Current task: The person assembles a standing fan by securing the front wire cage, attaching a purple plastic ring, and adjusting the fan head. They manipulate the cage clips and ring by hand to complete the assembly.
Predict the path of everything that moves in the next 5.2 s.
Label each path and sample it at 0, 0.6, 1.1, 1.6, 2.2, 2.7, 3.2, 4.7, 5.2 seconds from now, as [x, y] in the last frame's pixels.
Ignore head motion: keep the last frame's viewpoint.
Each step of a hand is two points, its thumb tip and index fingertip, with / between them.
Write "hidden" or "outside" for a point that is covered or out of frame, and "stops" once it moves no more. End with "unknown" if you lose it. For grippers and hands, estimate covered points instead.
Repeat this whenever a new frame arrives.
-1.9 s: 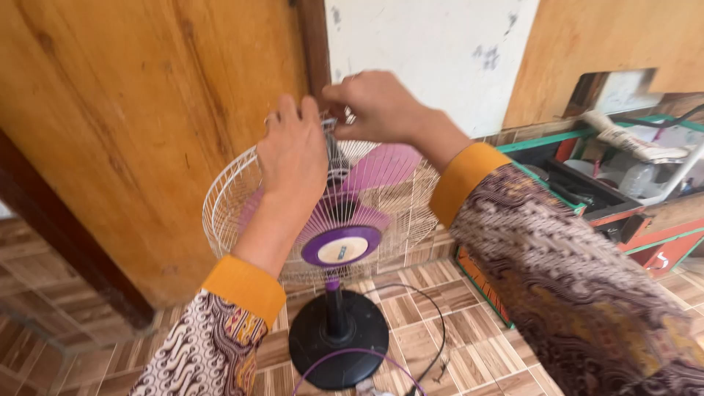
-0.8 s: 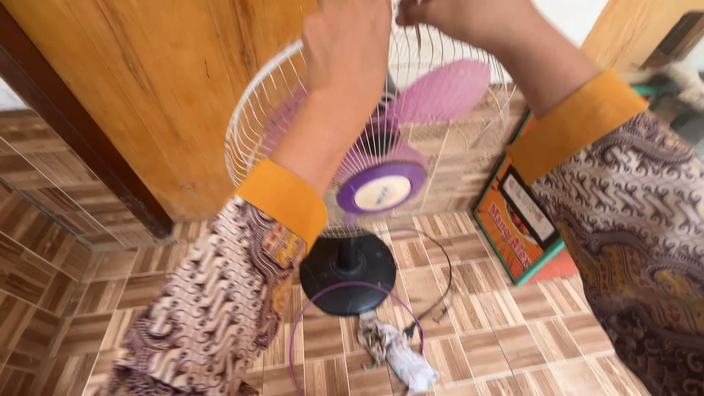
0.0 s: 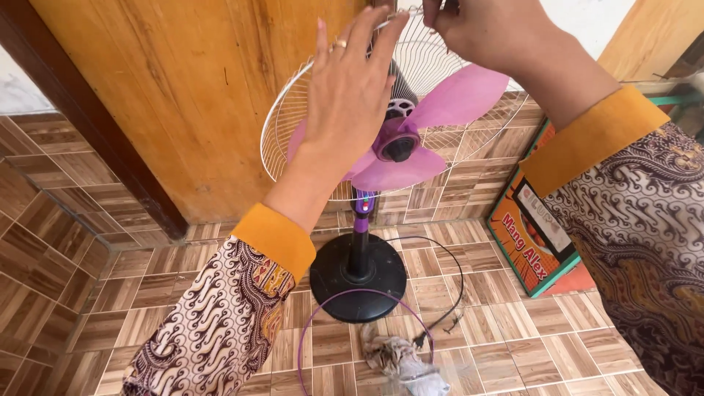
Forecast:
front wire fan cage with purple hub: [424, 379] [424, 379] [424, 379] [386, 354] [429, 324] [391, 259] [410, 171] [415, 158] [416, 160]
thin wire tie: hidden hidden hidden hidden [477, 222] [514, 113] outside outside outside
left hand: [389, 78]/[403, 10] [387, 245]/[380, 216] [356, 366]/[345, 358] [344, 371]/[350, 373] [406, 292]/[400, 286] [424, 114]/[417, 98] outside outside/[393, 3] [405, 5]/[388, 10]
right hand: [439, 12]/[433, 21] [514, 118]/[511, 118] [477, 230]/[470, 231] [461, 275]/[459, 274] [485, 229]/[480, 218] [520, 126]/[515, 108] [541, 1]/[540, 4] outside outside

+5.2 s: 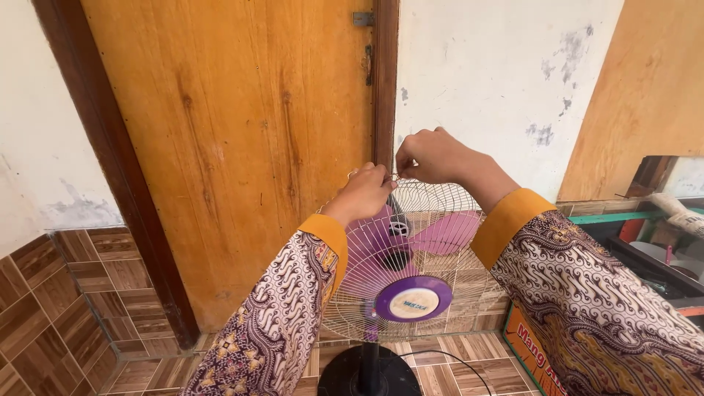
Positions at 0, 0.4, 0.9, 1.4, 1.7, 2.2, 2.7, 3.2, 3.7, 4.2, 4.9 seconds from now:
right hand: [408, 176]/[405, 175] [407, 169]/[409, 173] [409, 173]/[404, 175] [419, 175]/[412, 182] [409, 176]/[408, 175] [409, 183]/[405, 176] [403, 188]/[404, 180] [409, 180]/[403, 175] [407, 181]/[406, 176] [400, 169]/[399, 165] [408, 173]/[395, 159]

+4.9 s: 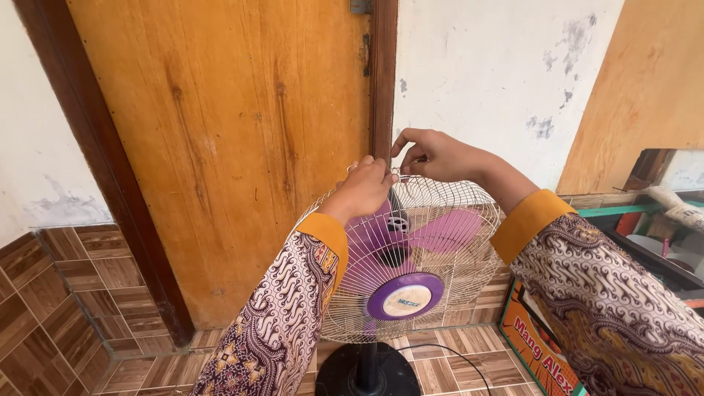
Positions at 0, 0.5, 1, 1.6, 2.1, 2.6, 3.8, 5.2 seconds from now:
thin wire tie: [396, 168] [397, 173] [400, 174] [395, 167] [400, 164] [400, 163] [408, 165] [411, 160]
left hand: [395, 176]/[384, 177] [395, 176]/[384, 171] [393, 172]/[383, 175] [395, 171]/[385, 173] [399, 175]/[387, 164] [410, 170]/[398, 169] [403, 166]/[397, 165] [407, 170]/[408, 164]
right hand: [409, 168]/[396, 154] [411, 198]/[395, 164] [406, 186]/[408, 165] [409, 169]/[405, 171] [410, 160]/[405, 159] [413, 160]/[403, 159] [418, 159]/[415, 161] [415, 162]/[416, 162]

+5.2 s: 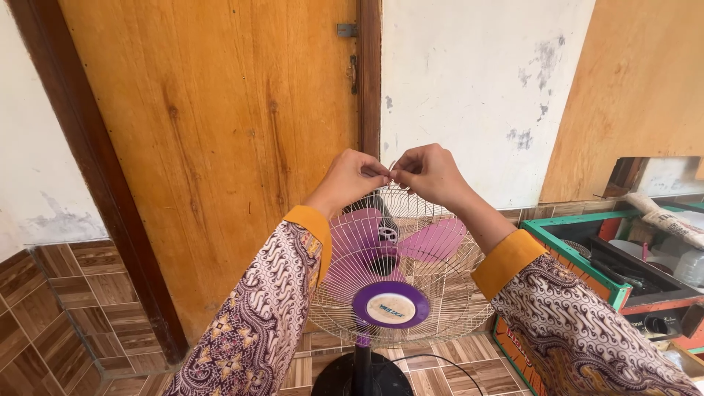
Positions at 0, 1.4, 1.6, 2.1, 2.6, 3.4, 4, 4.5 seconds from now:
left hand: [387, 181]/[388, 175] [389, 172]/[391, 176] [388, 175]/[390, 174] [387, 175]/[390, 172] [383, 173]/[388, 173] [387, 171]/[389, 167] [385, 160]/[375, 151] [386, 153]/[376, 145]
right hand: [394, 174]/[396, 174] [393, 172]/[394, 168] [401, 167]/[400, 164] [395, 179]/[400, 177] [391, 182]/[396, 179] [400, 174]/[403, 175] [403, 179]/[405, 175] [409, 184]/[403, 180]

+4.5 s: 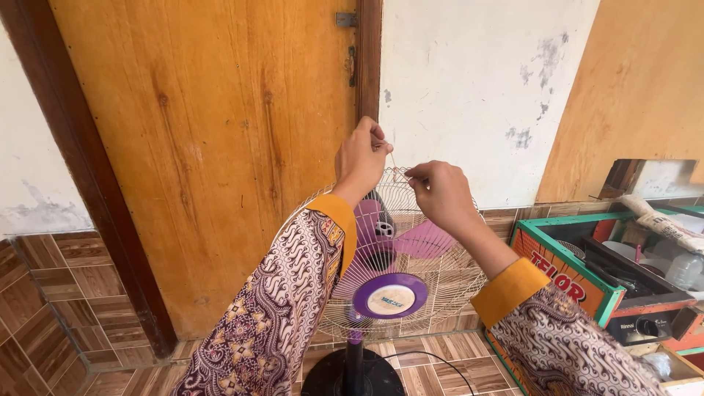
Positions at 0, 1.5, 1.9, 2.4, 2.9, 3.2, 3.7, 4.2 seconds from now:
left hand: [389, 146]/[379, 138] [384, 136]/[371, 132] [384, 152]/[372, 145] [397, 150]/[392, 140] [398, 169]/[402, 162] [396, 158]/[395, 158] [383, 158]/[386, 160] [379, 158]/[384, 160]
right hand: [412, 180]/[406, 175] [425, 170]/[419, 171] [428, 199]/[419, 199] [433, 154]/[421, 157] [427, 144]/[419, 151] [425, 143]/[416, 150] [420, 154]/[409, 158] [423, 159]/[412, 161]

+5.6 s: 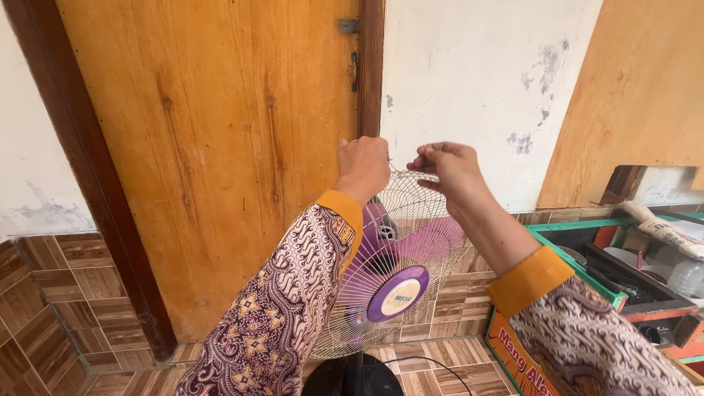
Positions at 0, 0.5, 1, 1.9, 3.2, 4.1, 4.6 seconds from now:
front wire fan cage with purple hub: [387, 273] [382, 274] [389, 280] [399, 264] [299, 328] stops
left hand: [373, 162]/[381, 163] [378, 168]/[382, 170] [393, 178]/[393, 177] [414, 287]/[413, 278] outside outside outside
right hand: [429, 150]/[418, 154] [423, 168]/[413, 170] [414, 179]/[407, 173] [421, 256]/[425, 260] outside outside outside

